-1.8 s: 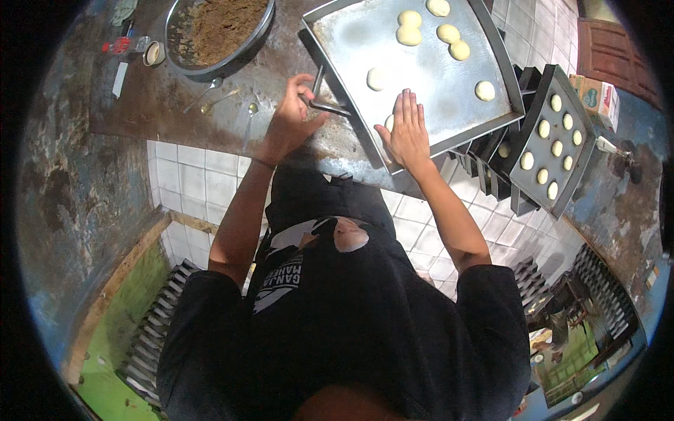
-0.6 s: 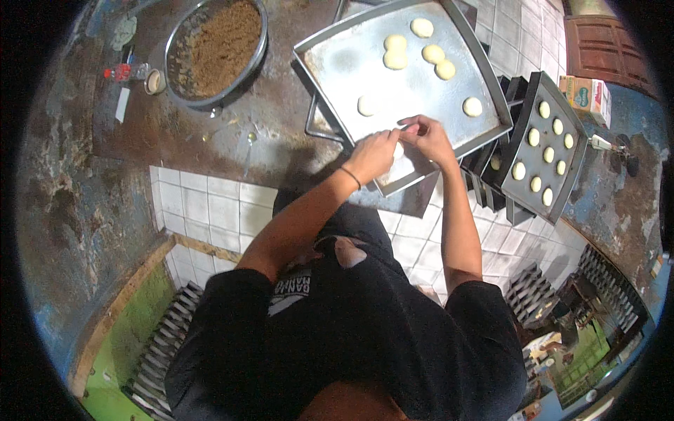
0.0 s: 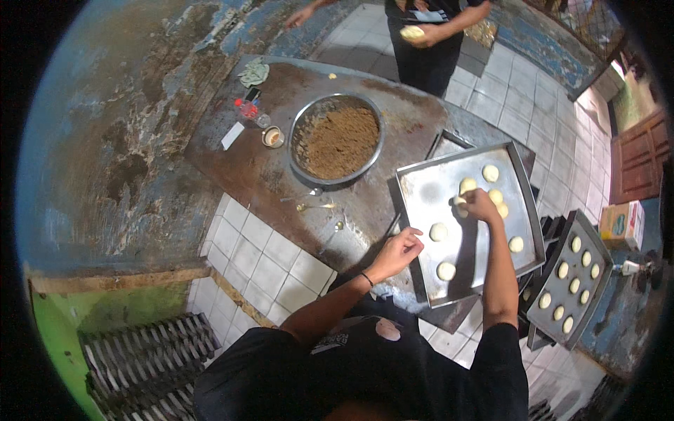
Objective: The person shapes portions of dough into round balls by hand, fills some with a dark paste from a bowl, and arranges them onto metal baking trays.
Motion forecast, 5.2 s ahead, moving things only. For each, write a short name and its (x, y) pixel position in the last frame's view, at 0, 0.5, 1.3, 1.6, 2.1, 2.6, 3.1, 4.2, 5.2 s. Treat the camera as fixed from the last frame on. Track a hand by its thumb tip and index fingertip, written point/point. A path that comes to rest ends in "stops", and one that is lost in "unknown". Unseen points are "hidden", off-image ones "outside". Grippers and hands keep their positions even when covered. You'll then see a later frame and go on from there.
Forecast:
pale dough ball: (460, 205) (418, 202) (266, 208) (256, 213) (276, 187) (315, 193) (371, 220) (437, 234) (464, 246)
left hand: (421, 247)/(420, 234) (408, 176)/(416, 193) (275, 210)/(274, 202) (266, 212)/(264, 206) (282, 190)/(282, 186) (324, 201)/(319, 180) (381, 237)/(383, 213) (464, 252)/(467, 237) (457, 260)/(463, 216)
right hand: (462, 204)/(462, 202) (414, 201)/(415, 199) (341, 142)/(339, 134) (347, 139)/(346, 134) (352, 160)/(354, 156) (316, 188)/(319, 175) (377, 224)/(376, 200) (436, 239)/(448, 220) (469, 256)/(476, 243)

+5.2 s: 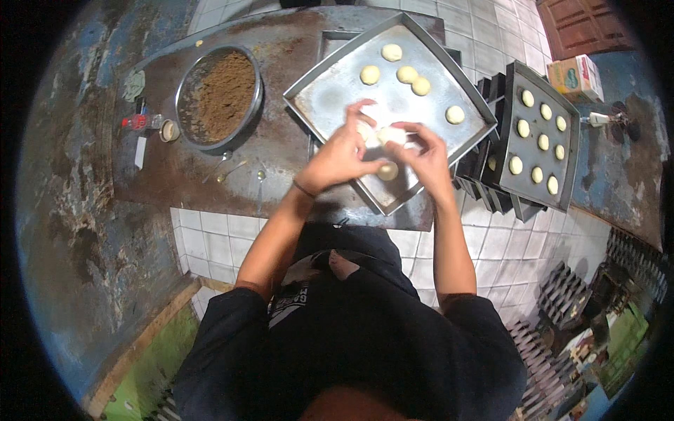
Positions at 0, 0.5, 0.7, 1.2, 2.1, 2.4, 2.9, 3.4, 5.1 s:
pale dough ball: (388, 137) (418, 136) (427, 136) stops
pale dough ball: (421, 86) (421, 86) (419, 86) (337, 138) (191, 180) (179, 186) (196, 160) (213, 152) (338, 166)
left hand: (381, 155)/(365, 105) (315, 156)/(293, 123) (307, 162)/(287, 132) (319, 117)/(337, 124) (205, 179)/(201, 167) (192, 183)/(191, 176) (208, 159)/(209, 156) (238, 155)/(233, 139) (368, 184)/(343, 137)
right hand: (394, 146)/(398, 128) (414, 134)/(429, 122) (424, 98)/(430, 92) (349, 139)/(350, 130) (235, 115)/(244, 103) (252, 110)/(253, 103) (216, 119)/(219, 121) (233, 156)/(210, 146) (340, 169)/(328, 153)

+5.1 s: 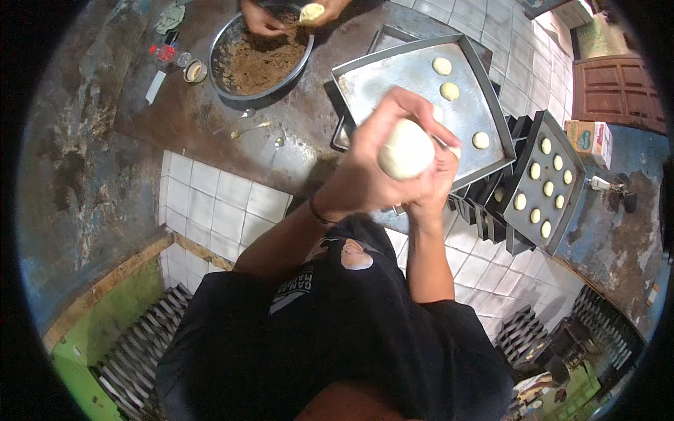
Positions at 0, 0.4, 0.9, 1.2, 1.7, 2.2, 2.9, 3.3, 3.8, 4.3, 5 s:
pale dough ball: (405, 149) (383, 106) (377, 96) stops
pale dough ball: (450, 92) (450, 92) (450, 92) (450, 92) (411, 95) (280, 87) (193, 119) (205, 104) (251, 104) (313, 100) (380, 91)
left hand: (434, 174)/(432, 123) (388, 112)/(380, 81) (313, 122)/(295, 90) (326, 130)/(308, 99) (345, 95)/(349, 93) (270, 63)/(296, 78) (214, 122)/(215, 117) (230, 106)/(227, 102) (270, 120)/(269, 96) (322, 102)/(335, 99) (415, 91)/(413, 70)
right hand: (405, 152)/(393, 135) (370, 112)/(379, 89) (353, 105)/(370, 76) (376, 84)/(381, 70) (418, 99)/(417, 93) (305, 65)/(306, 69) (273, 85)/(278, 73) (237, 68)/(240, 69) (248, 114)/(234, 81) (325, 122)/(334, 65) (375, 108)/(386, 82)

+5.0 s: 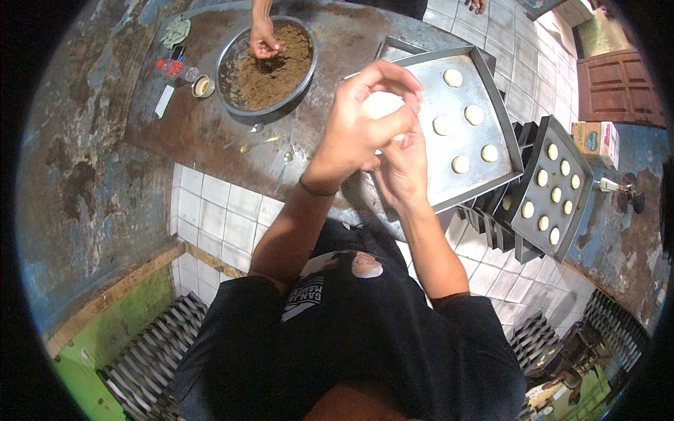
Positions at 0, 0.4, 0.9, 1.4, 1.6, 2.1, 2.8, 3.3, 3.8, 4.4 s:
pale dough ball: (382, 109) (400, 116) (425, 115) (413, 99) (564, 166) stops
pale dough ball: hidden hidden hidden hidden hidden hidden (411, 118) (273, 121) (231, 146) (203, 141)
left hand: (416, 110)/(414, 89) (438, 124)/(433, 75) (424, 116)/(426, 88) (338, 132)/(321, 107) (329, 147)/(312, 124) (346, 159)/(341, 144) (305, 165)/(300, 155) (246, 99)/(273, 120) (240, 155)/(230, 129) (212, 141)/(211, 135)
right hand: (378, 127)/(388, 99) (428, 160)/(418, 146) (421, 110)/(425, 97) (397, 98)/(419, 75) (426, 75)/(430, 69) (400, 239)/(382, 233) (414, 126)/(415, 115) (267, 123)/(274, 120) (239, 93)/(251, 84) (294, 73)/(291, 64)

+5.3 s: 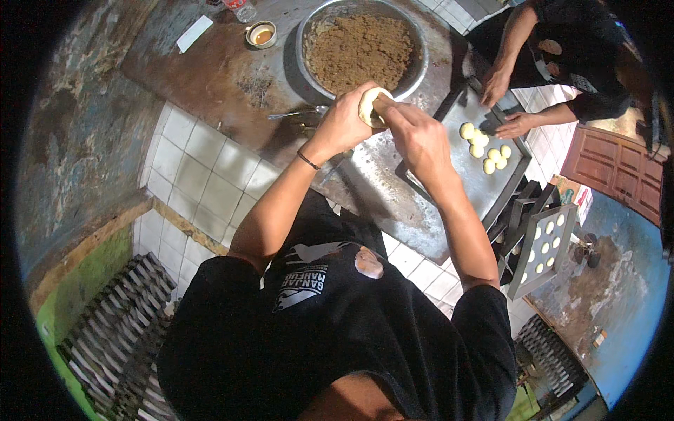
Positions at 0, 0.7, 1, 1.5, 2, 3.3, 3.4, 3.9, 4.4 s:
pale dough ball: (374, 107) (448, 185) (466, 194) (485, 185) (509, 208) (439, 168) stops
pale dough ball: (489, 166) (489, 166) (489, 166) (489, 166) (489, 166) (489, 166) (489, 166) (481, 160) (470, 179)
left hand: (388, 123)/(387, 98) (461, 224)/(465, 198) (488, 220)/(486, 209) (506, 207)/(500, 192) (538, 246)/(550, 221) (391, 192)/(386, 162) (390, 193)/(384, 162) (405, 196)/(403, 174) (463, 145)/(458, 165)
right hand: (396, 129)/(384, 108) (466, 216)/(475, 189) (488, 246)/(514, 206) (507, 204)/(499, 191) (509, 238)/(509, 224) (418, 164)/(426, 142) (439, 152)/(443, 136) (480, 162)/(482, 155) (464, 179)/(464, 173)

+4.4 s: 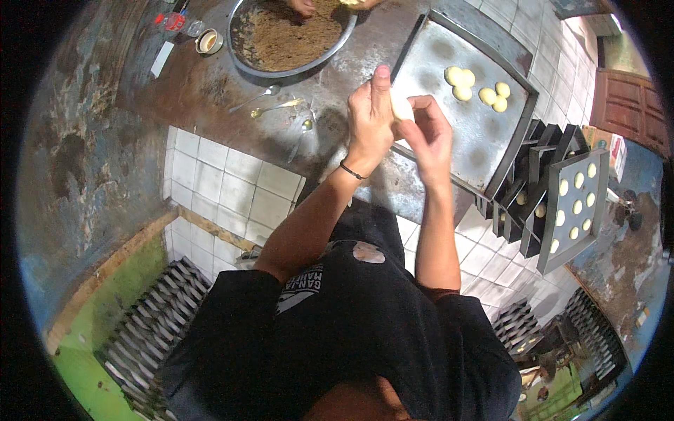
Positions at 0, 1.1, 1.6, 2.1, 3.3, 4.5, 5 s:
pale dough ball: (401, 109) (203, 112) (209, 81) (233, 45) (401, 278) (234, 362) (411, 200)
left hand: (381, 70)/(399, 101) (224, 116)/(224, 105) (238, 83)/(237, 75) (278, 55)/(278, 37) (398, 216)/(414, 187) (298, 344)/(286, 330) (417, 192)/(434, 155)
right hand: (397, 113)/(402, 106) (320, 40)/(325, 34) (304, 26)/(307, 29) (268, 58)/(247, 42) (417, 224)/(426, 189) (291, 297)/(285, 260) (409, 228)/(431, 190)

